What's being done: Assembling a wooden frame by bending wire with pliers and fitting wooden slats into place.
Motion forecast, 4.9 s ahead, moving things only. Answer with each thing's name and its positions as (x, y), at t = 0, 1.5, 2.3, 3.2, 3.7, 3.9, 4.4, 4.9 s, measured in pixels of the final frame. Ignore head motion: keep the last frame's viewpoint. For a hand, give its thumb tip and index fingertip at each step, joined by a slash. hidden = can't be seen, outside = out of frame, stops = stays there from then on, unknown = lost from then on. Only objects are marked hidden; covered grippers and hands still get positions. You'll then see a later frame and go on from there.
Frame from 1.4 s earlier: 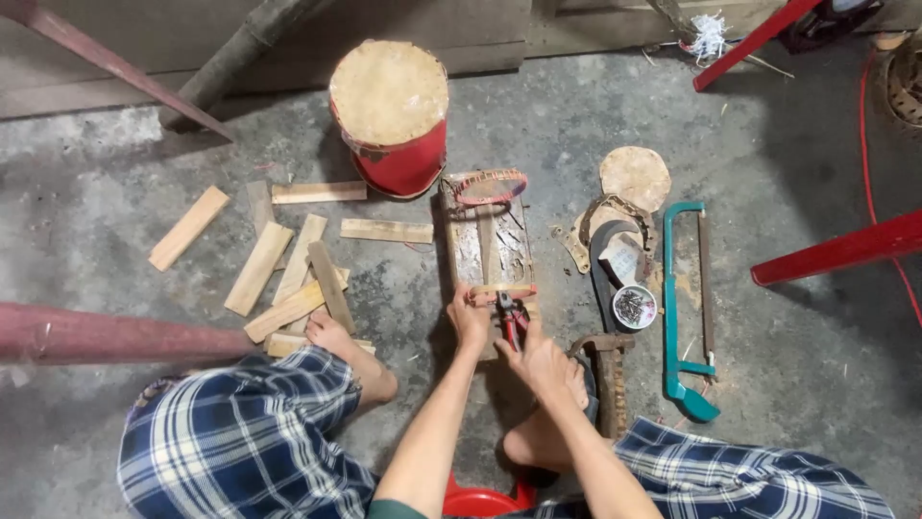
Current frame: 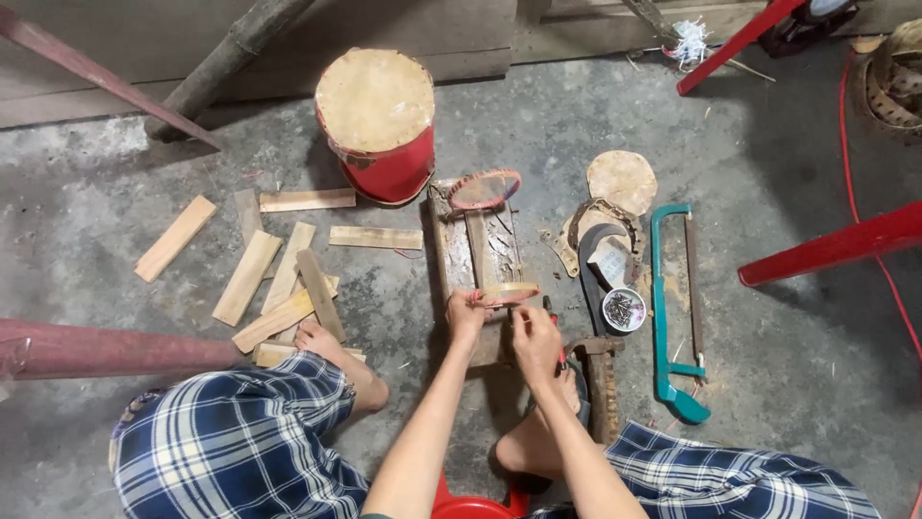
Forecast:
red-handled pliers: (553, 329) (553, 329) (555, 321) (584, 299) (573, 278) (584, 293) (527, 344) (525, 336)
right hand: (513, 314)/(515, 312) (503, 302)/(508, 307) (559, 334)/(565, 332) (592, 289)/(579, 277) (584, 299)/(539, 273) (549, 311)/(554, 287) (524, 374)/(542, 350) (518, 362)/(535, 345)

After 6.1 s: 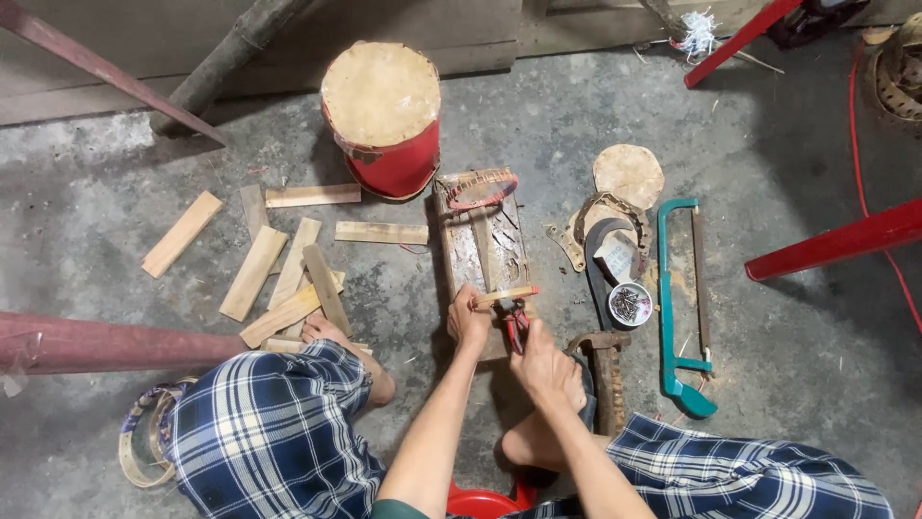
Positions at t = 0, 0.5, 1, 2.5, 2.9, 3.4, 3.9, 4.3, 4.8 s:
red-handled pliers: (514, 320) (520, 312) (513, 318) (540, 327) (556, 336) (536, 361) hidden hidden hidden
bamboo hoop with red binding: (507, 294) (507, 295) (508, 295) (510, 294) (492, 269) (499, 247) (623, 353) (644, 386) (653, 407)
left hand: (478, 299)/(480, 303) (479, 296)/(481, 303) (479, 297)/(482, 304) (479, 298)/(481, 300) (484, 291)/(484, 291) (516, 275)/(508, 265) (582, 306)/(585, 287) (596, 337)/(600, 319) (611, 357)/(610, 337)
right hand: (516, 345)/(530, 336) (502, 334)/(534, 327) (498, 340)/(529, 331) (521, 348)/(552, 348) (534, 353)/(564, 357) (555, 335)/(568, 333) (588, 307)/(605, 299) (618, 323)/(620, 314) (632, 339)/(625, 327)

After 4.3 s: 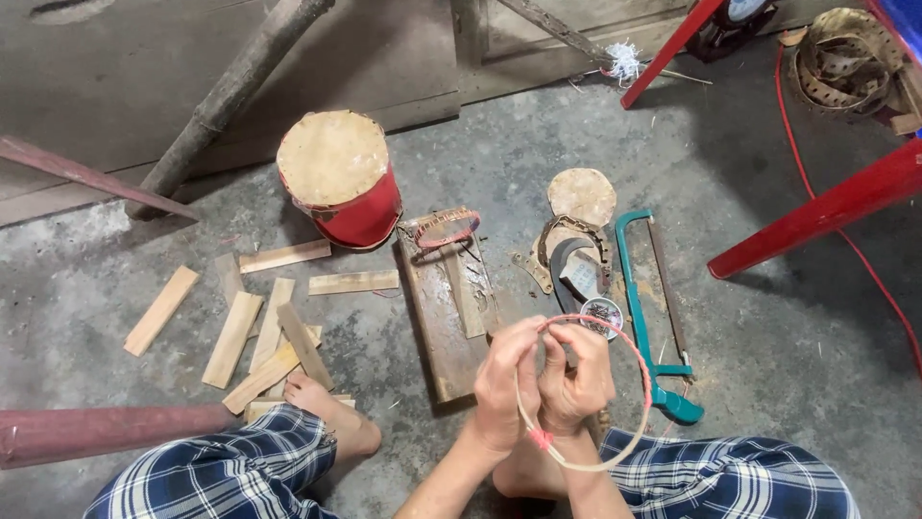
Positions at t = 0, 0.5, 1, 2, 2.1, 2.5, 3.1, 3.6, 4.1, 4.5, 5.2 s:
red-handled pliers: hidden hidden (500, 382) (500, 382) (500, 382) (500, 382) (500, 382) (500, 382) (509, 369) (522, 363) (539, 317)
bamboo hoop with red binding: (582, 392) (592, 411) (518, 321) (484, 326) stops
left hand: (533, 352)/(533, 334) (546, 368)/(541, 350) (475, 302)/(481, 289) (465, 332)/(462, 321) (464, 331)/(463, 323) (464, 333)/(465, 329) stops
right hand: (551, 336)/(556, 327) (568, 349)/(565, 339) (536, 327)/(538, 333) (496, 325)/(497, 327) (496, 323)/(496, 325) (496, 325)/(493, 326) (496, 323)/(497, 324) (545, 376)/(549, 366) (518, 369)/(533, 381) (530, 359)/(541, 355) (562, 320)/(552, 307)

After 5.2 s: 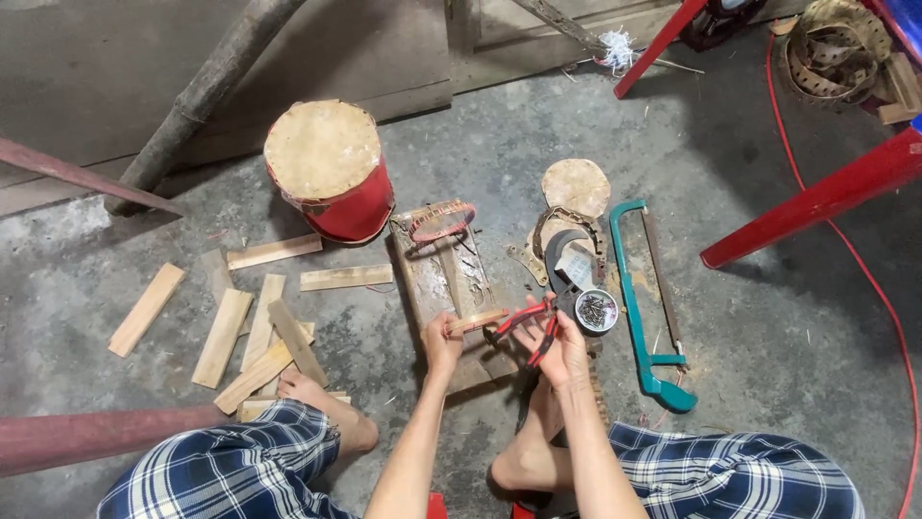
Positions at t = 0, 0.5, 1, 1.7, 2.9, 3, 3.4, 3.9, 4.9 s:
red-handled pliers: (542, 313) (552, 343) (479, 370) (459, 339) (439, 320) (439, 333) (471, 341) (490, 333) (511, 332)
bamboo hoop with red binding: (478, 320) (478, 320) (480, 319) (478, 321) (479, 325) (482, 324) (478, 309) (459, 302) (486, 313)
left hand: (457, 325)/(459, 325) (456, 325)/(459, 326) (449, 329)/(454, 331) (457, 323)/(457, 331) (457, 326)/(457, 326) (458, 326)/(458, 325) (460, 318)/(460, 320) (455, 312)/(454, 311) (447, 292)/(439, 287)
right hand: (557, 311)/(546, 298) (559, 314)/(549, 323) (510, 394)/(521, 367) (476, 359)/(503, 355) (477, 357)/(508, 355) (474, 363)/(504, 360) (491, 370)/(517, 373) (514, 342)/(520, 354) (501, 300)/(505, 295)

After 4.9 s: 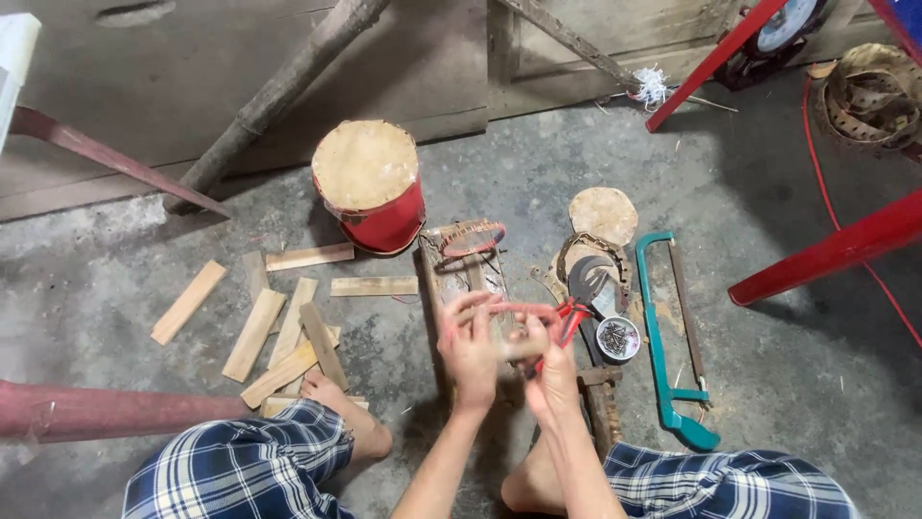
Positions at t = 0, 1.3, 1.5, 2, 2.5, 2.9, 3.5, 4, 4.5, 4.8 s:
red-handled pliers: (573, 311) (575, 309) (568, 313) (611, 318) (605, 320) (586, 325) (579, 331) (571, 314) (544, 323) (570, 355)
bamboo hoop with red binding: (516, 327) (547, 403) (549, 400) (530, 359) (528, 310) (515, 320) (525, 328) (518, 325) (496, 329) (500, 334)
left hand: (481, 303)/(473, 298) (527, 347)/(531, 339) (527, 342)/(525, 340) (502, 322)/(504, 329) (520, 331)/(516, 320) (513, 328)/(524, 333) (522, 336)/(530, 330) (507, 330)/(515, 329) (474, 336)/(474, 340) (473, 342)/(474, 342)
right hand: (531, 317)/(535, 312) (556, 350)/(548, 324) (570, 347)/(567, 342) (546, 335)/(565, 319) (543, 325)/(565, 317) (518, 337)/(548, 315) (529, 333)/(549, 322) (531, 326)/(539, 314) (523, 329)/(524, 325) (547, 360)/(562, 359)

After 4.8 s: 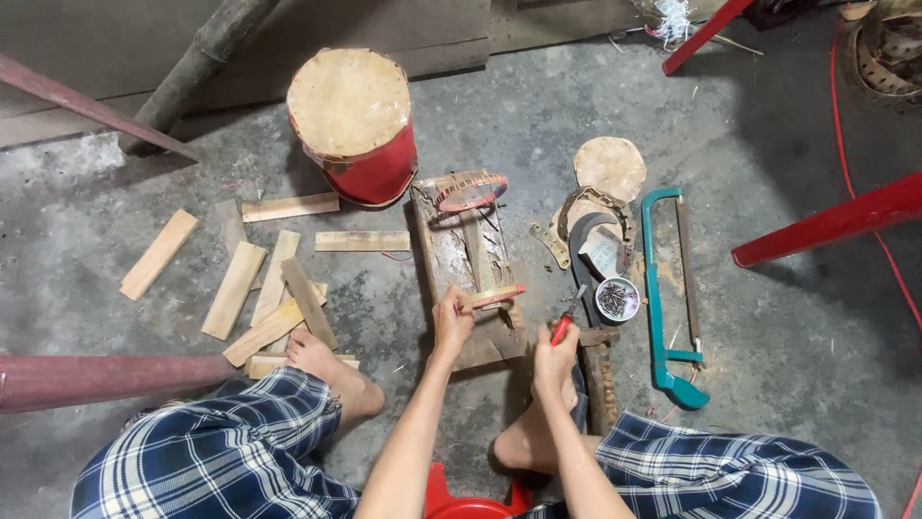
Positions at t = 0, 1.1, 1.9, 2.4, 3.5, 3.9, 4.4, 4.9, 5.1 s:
red-handled pliers: (566, 320) (521, 334) (505, 326) (509, 319) (543, 343) (565, 342) (555, 337) (548, 332) (546, 331)
bamboo hoop with red binding: (496, 297) (497, 303) (499, 305) (498, 305) (502, 300) (502, 299) (476, 284) (445, 255) (437, 265)
bamboo hoop with attached wooden slat: (470, 200) (470, 200) (470, 200) (470, 200) (470, 200) (470, 200) (456, 193) (496, 147) (502, 134)
left hand: (467, 305)/(468, 305) (470, 310)/(473, 305) (471, 311)/(472, 309) (470, 312)/(471, 309) (477, 305)/(474, 304) (474, 308)/(470, 306) (481, 296)/(477, 287) (495, 285)/(501, 269) (498, 298)/(513, 271)
right hand: (543, 325)/(558, 323) (515, 355)/(529, 333) (490, 347)/(519, 338) (487, 339)/(521, 334) (520, 363)/(544, 364) (543, 346)/(547, 357) (533, 337)/(537, 353) (534, 335)/(544, 350) (546, 340)/(547, 344)

